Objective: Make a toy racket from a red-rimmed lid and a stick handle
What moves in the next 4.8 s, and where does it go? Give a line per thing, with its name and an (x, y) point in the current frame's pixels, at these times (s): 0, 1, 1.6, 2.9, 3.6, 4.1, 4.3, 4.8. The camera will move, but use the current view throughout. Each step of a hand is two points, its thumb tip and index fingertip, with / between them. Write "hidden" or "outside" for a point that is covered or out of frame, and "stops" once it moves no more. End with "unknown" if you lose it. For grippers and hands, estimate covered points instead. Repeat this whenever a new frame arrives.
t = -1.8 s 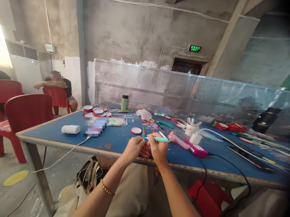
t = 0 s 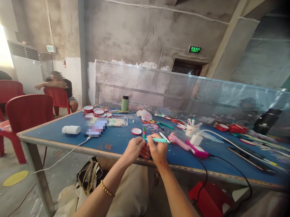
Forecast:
right hand: (150, 136)/(148, 142) (151, 134)/(150, 137) stops

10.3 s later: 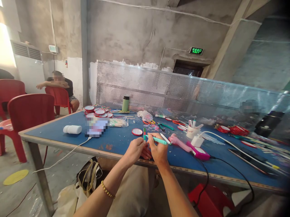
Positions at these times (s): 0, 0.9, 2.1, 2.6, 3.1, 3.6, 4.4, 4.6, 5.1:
right hand: (150, 134)/(147, 137) (150, 135)/(148, 138) (149, 137)/(147, 141) (152, 136)/(150, 141) (154, 132)/(152, 134) (153, 134)/(151, 138) stops

